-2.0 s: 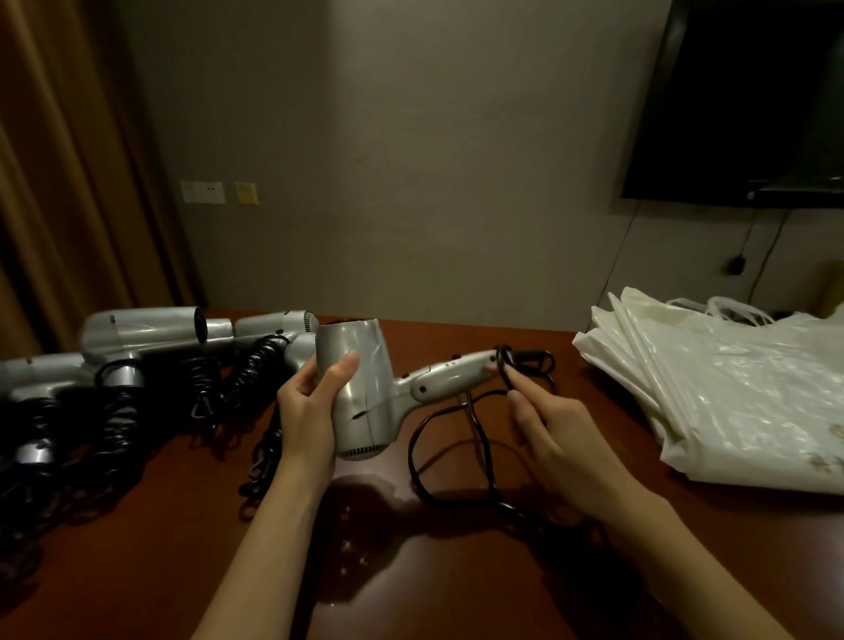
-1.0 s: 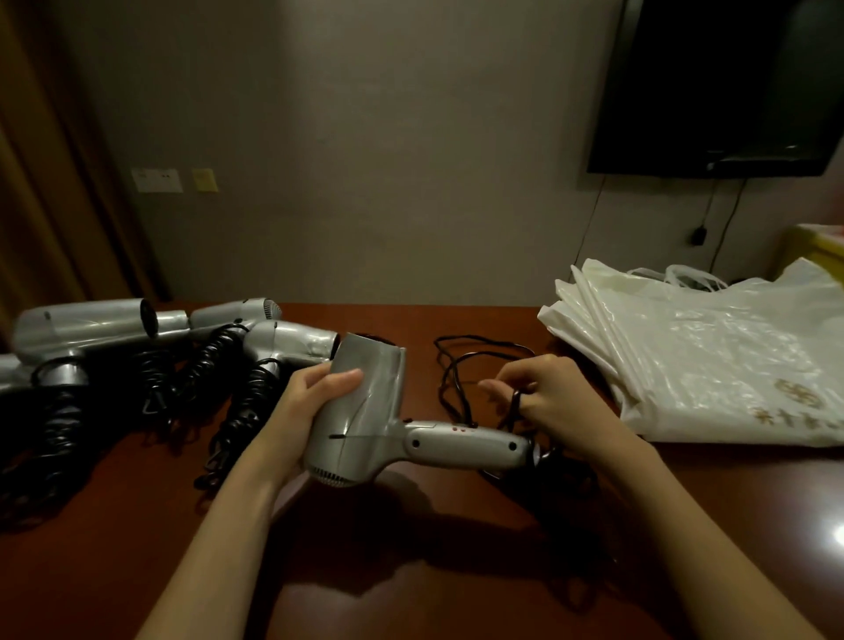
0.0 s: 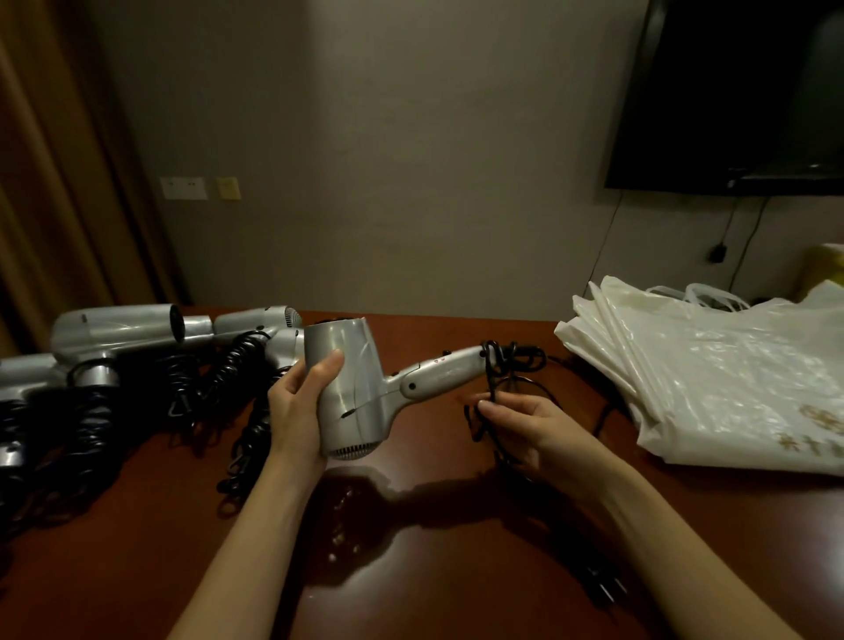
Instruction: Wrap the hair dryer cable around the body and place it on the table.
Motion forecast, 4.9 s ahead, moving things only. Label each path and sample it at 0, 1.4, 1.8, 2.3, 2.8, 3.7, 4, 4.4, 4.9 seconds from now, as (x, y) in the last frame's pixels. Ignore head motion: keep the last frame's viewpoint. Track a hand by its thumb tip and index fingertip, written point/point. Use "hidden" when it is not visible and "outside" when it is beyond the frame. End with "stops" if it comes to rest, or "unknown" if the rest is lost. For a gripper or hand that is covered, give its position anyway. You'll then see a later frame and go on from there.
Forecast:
silver hair dryer with black cord: (392, 392) (400, 427) (397, 400) (398, 391) (381, 431) (368, 405) (360, 390) (363, 381) (378, 397)
left hand: (341, 355)/(346, 351) (365, 378)/(368, 382) (353, 365)/(354, 364) (346, 352)/(360, 352) (350, 384)/(371, 384) (323, 364)/(332, 361) (310, 355)/(321, 356) (305, 350)/(319, 348) (323, 354)/(351, 354)
right hand: (478, 411)/(460, 406) (513, 385)/(507, 393) (475, 399)/(462, 402) (459, 409)/(442, 407) (468, 442)/(457, 439) (482, 322)/(460, 356) (450, 339)/(439, 367) (448, 373)/(422, 413) (475, 400)/(492, 397)

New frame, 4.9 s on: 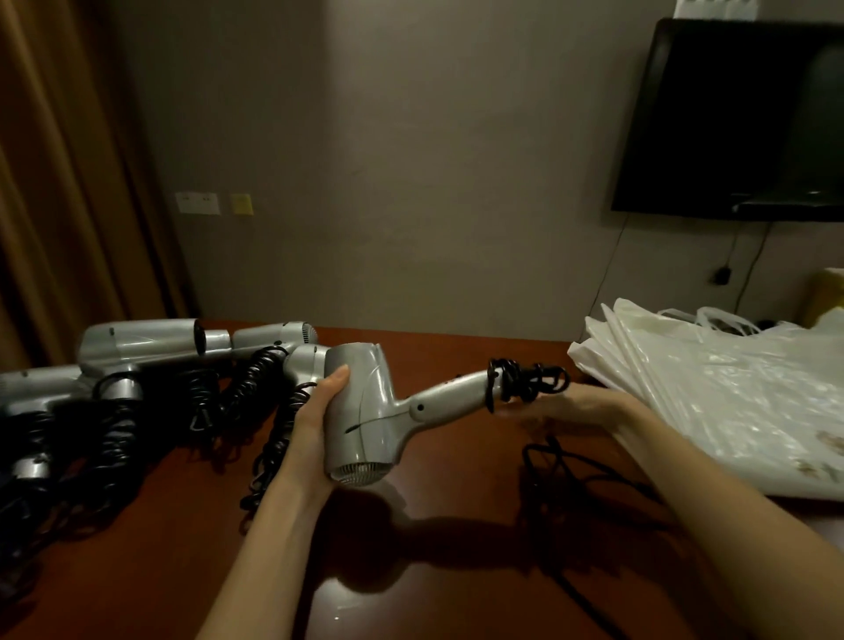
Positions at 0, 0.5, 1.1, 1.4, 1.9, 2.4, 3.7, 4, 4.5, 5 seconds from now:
silver hair dryer with black cord: (401, 416) (414, 458) (435, 451) (442, 446) (393, 406) (389, 398) (416, 442) (424, 454) (410, 433) (398, 411)
left hand: (349, 372)/(372, 372) (380, 400)/(392, 407) (411, 394)/(418, 395) (415, 391)/(424, 391) (344, 365)/(354, 359) (337, 361)/(339, 354) (389, 379)/(399, 394) (403, 396)/(413, 397) (379, 386)/(383, 381) (350, 368)/(355, 365)
right hand: (497, 421)/(514, 418) (512, 437)/(516, 441) (504, 404)/(483, 394) (515, 390)/(513, 386) (476, 363)/(472, 366) (480, 387)/(453, 372) (516, 451)/(522, 460) (512, 429)/(514, 433) (509, 402)/(481, 403) (502, 435)/(472, 421)

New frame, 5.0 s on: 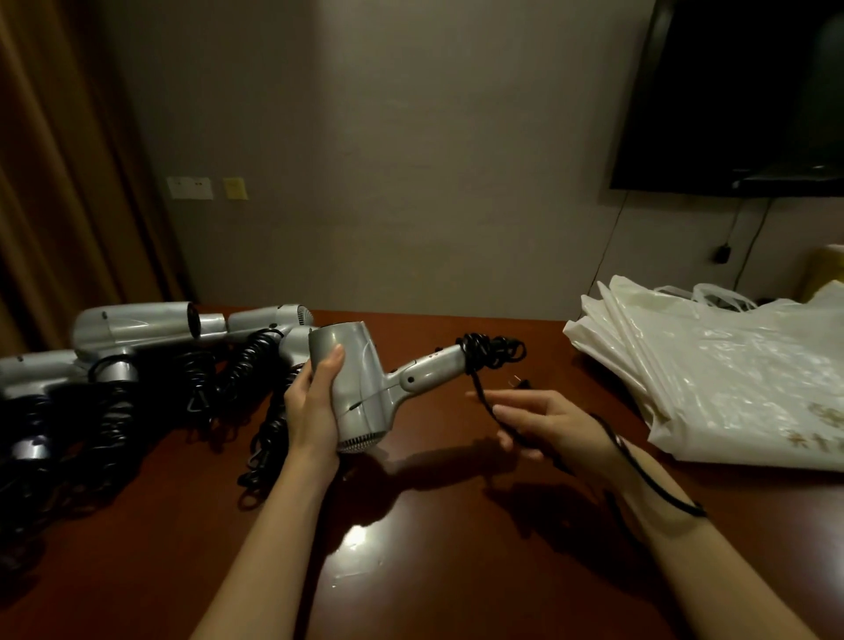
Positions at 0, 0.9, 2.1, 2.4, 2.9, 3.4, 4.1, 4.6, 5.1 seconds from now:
silver hair dryer with black cord: (392, 388) (432, 450) (440, 424) (429, 412) (417, 383) (435, 403) (437, 447) (427, 408) (408, 387)
left hand: (342, 346)/(349, 344) (415, 389)/(425, 391) (427, 388)/(408, 360) (418, 381)/(389, 356) (382, 350)/(366, 343) (399, 364)/(390, 353) (420, 392)/(426, 381) (407, 372)/(390, 358) (377, 343)/(363, 346)
right hand: (494, 410)/(465, 398) (512, 453)/(522, 462) (519, 391)/(527, 395) (556, 384)/(552, 414) (516, 404)/(501, 432) (478, 442)/(474, 477) (516, 431)/(535, 447) (495, 402)/(472, 379) (487, 404)/(471, 396)

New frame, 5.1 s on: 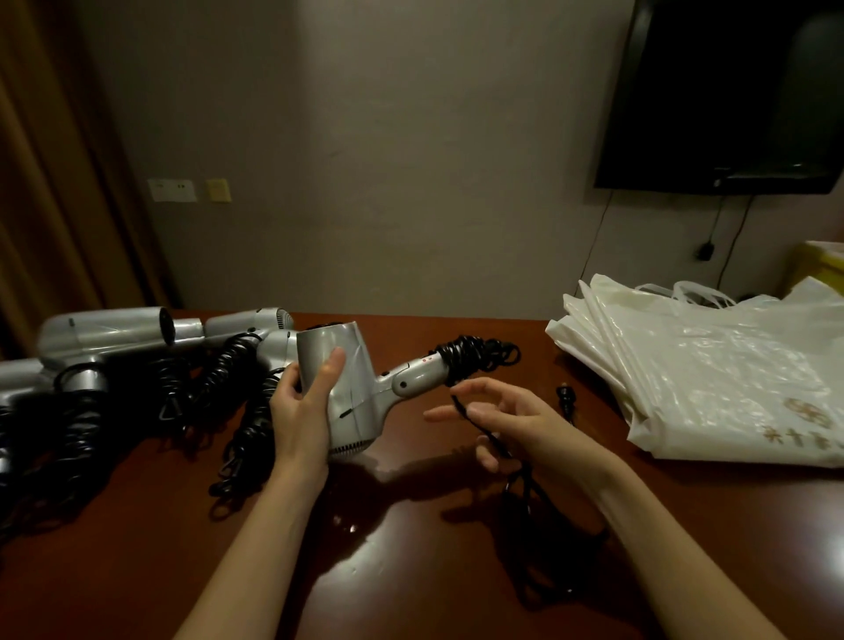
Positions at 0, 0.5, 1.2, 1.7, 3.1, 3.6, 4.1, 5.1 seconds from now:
silver hair dryer with black cord: (382, 391) (385, 383) (410, 438) (408, 448) (384, 391) (368, 382) (371, 371) (406, 454)
left hand: (350, 347)/(337, 349) (331, 345)/(357, 348) (389, 376)/(396, 390) (392, 387)/(390, 379) (346, 352)/(339, 350) (322, 346)/(317, 344) (319, 339)/(321, 338) (379, 391)/(394, 396)
right hand: (462, 407)/(447, 398) (464, 410)/(455, 418) (480, 386)/(499, 359) (517, 355)/(509, 357) (465, 401)/(442, 427) (447, 412)/(430, 451) (435, 425)/(421, 438) (509, 438)/(484, 419)

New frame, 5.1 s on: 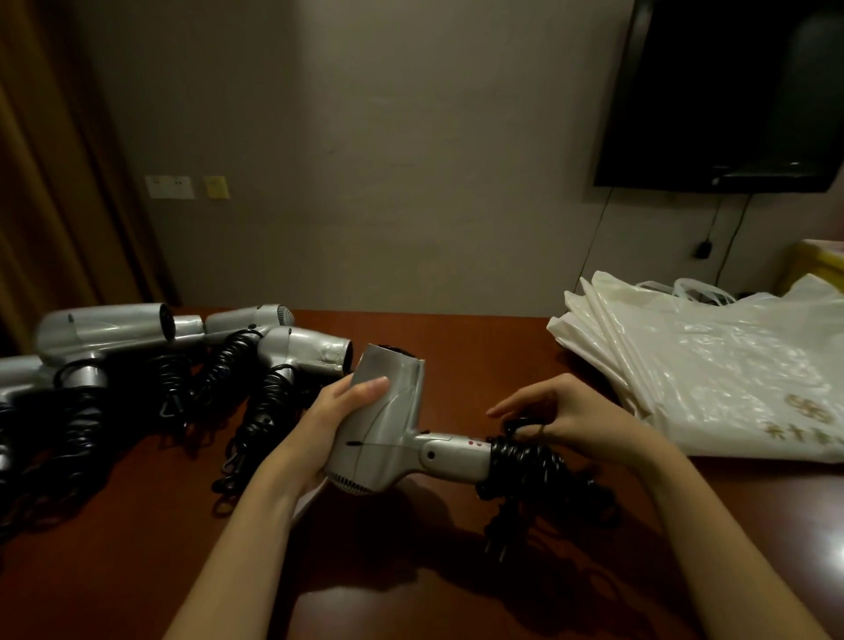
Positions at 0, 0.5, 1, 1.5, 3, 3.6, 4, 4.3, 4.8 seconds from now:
silver hair dryer with black cord: (410, 450) (414, 440) (391, 418) (385, 405) (412, 420) stops
left hand: (384, 387)/(399, 392) (389, 384)/(397, 383) (360, 364)/(372, 374) (348, 356)/(353, 366) (445, 356)/(454, 364) (434, 350)/(443, 364) (439, 351)/(455, 357) (435, 347)/(454, 357) (426, 346)/(445, 351)
right hand: (513, 433)/(488, 415) (521, 382)/(502, 401) (540, 373)/(534, 402) (533, 368)/(521, 387) (497, 341)/(489, 338) (557, 370)/(553, 375) (543, 332)/(531, 407) (515, 320)/(500, 335) (477, 333)/(456, 343)

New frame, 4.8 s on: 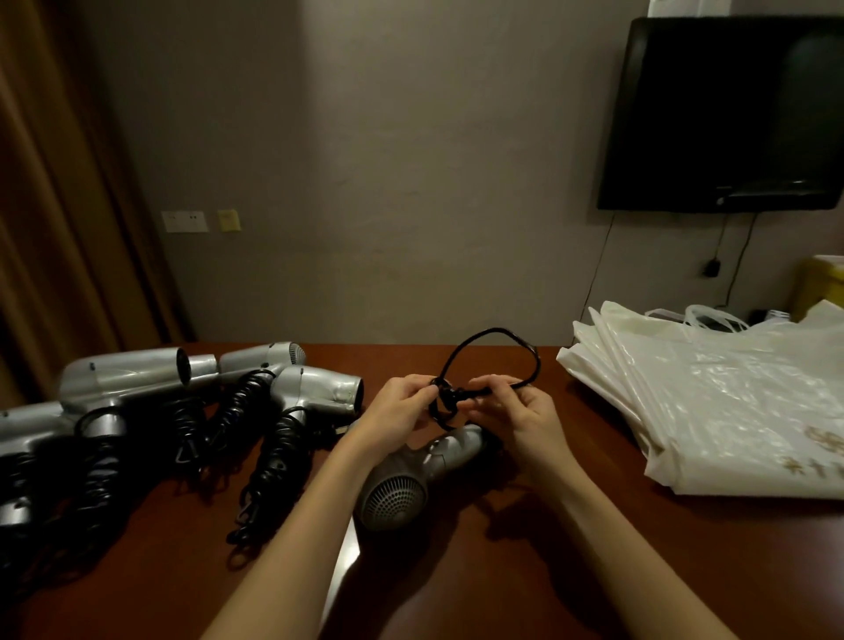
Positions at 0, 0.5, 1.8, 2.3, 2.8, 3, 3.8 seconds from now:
left hand: (437, 386)/(456, 392) (445, 389)/(460, 383) (455, 381)/(467, 373) (440, 380)/(461, 377) (446, 350)/(467, 380) (466, 389)/(463, 387) (461, 392)/(457, 387)
right hand: (488, 376)/(467, 386) (458, 389)/(460, 383) (464, 383)/(456, 362) (455, 400)/(462, 369) (455, 392)/(458, 373) (473, 373)/(460, 343) (469, 414)/(446, 385)

